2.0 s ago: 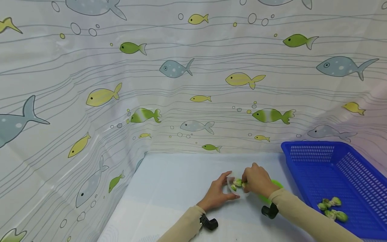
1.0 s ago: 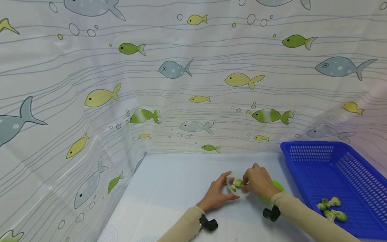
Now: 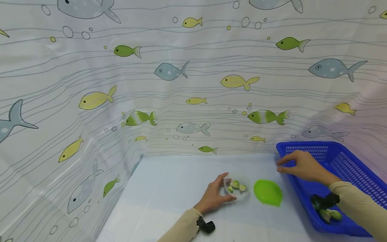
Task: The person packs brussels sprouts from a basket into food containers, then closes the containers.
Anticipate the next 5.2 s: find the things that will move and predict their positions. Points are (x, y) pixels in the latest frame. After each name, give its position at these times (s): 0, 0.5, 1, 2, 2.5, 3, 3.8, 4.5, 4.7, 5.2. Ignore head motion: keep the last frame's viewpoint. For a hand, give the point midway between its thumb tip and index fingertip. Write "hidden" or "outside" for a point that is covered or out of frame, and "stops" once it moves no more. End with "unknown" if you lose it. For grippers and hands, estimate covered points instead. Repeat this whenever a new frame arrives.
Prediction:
pale green brussels sprout: (331, 201) (331, 201) (331, 201) (330, 201) (330, 200) (331, 202) (331, 201) (332, 201) (332, 198) (332, 186)
right hand: (274, 170) (313, 184) (327, 195) (326, 204) (325, 203) (327, 205) (325, 202) (326, 203) (326, 199) (327, 185)

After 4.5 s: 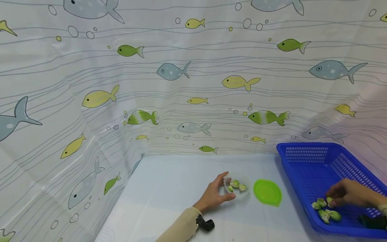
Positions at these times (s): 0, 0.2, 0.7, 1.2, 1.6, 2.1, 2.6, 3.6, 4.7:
pale green brussels sprout: (331, 201) (331, 198) (331, 186) (323, 175) (314, 169) (305, 162) (291, 162) (268, 166) (246, 174)
right hand: (325, 203) (326, 199) (327, 185) (319, 174) (310, 169) (301, 162) (289, 162) (264, 167) (242, 174)

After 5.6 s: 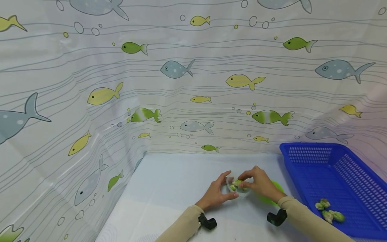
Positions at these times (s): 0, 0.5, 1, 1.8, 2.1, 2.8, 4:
right hand: (236, 184) (234, 188) (233, 190) (234, 192) (233, 191) (234, 187) (307, 181)

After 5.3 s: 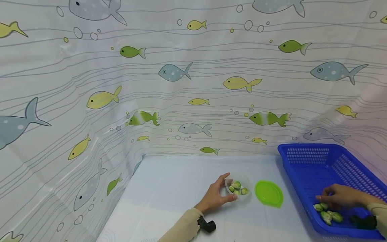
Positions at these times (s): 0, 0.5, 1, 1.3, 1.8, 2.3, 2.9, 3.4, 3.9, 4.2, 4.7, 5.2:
green brussels sprout: (324, 205) (324, 204) (325, 200) (326, 197) (322, 192) (314, 182) (301, 173) (286, 171) (266, 170) (257, 172) (243, 175) (239, 182)

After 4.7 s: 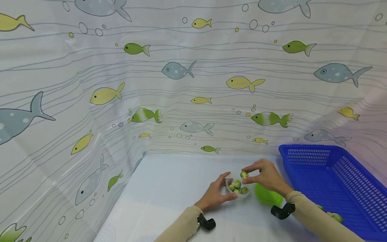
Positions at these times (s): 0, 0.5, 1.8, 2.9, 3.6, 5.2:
green brussels sprout: (244, 175) (240, 181) (239, 186) (239, 187) stops
right hand: (240, 177) (235, 182) (235, 189) (235, 187) (235, 188) (295, 169)

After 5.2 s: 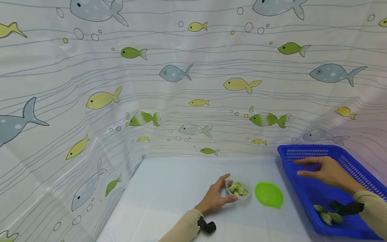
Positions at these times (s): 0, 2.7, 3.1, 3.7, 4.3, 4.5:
small brussels sprout: (318, 208) hidden (314, 199) (314, 192) (314, 184) (313, 181)

